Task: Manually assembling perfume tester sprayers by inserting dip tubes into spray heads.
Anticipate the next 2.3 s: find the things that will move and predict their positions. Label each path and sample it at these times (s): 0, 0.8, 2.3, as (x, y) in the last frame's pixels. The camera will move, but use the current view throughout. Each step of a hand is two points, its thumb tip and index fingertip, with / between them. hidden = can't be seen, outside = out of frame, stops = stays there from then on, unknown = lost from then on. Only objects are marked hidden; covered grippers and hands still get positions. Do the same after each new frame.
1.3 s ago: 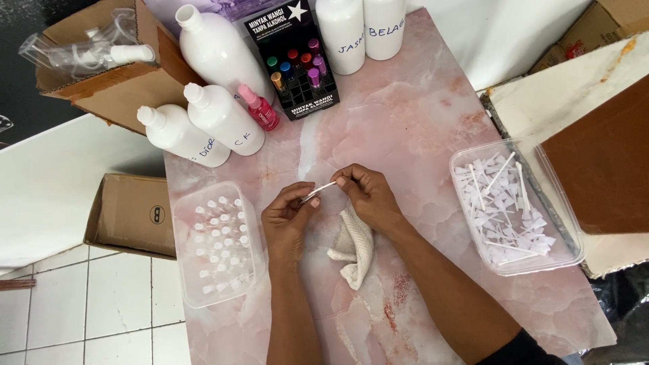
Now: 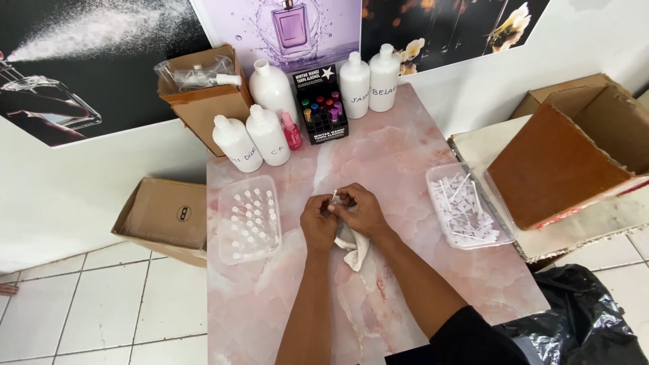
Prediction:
small tester sprayer with white dip tube: (334, 198) (330, 217) (344, 196)
left hand: (335, 204)/(332, 198) (337, 223)/(328, 214) (341, 206)/(340, 191)
right hand: (330, 207)/(335, 195) (346, 219)/(349, 209) (350, 193)/(346, 190)

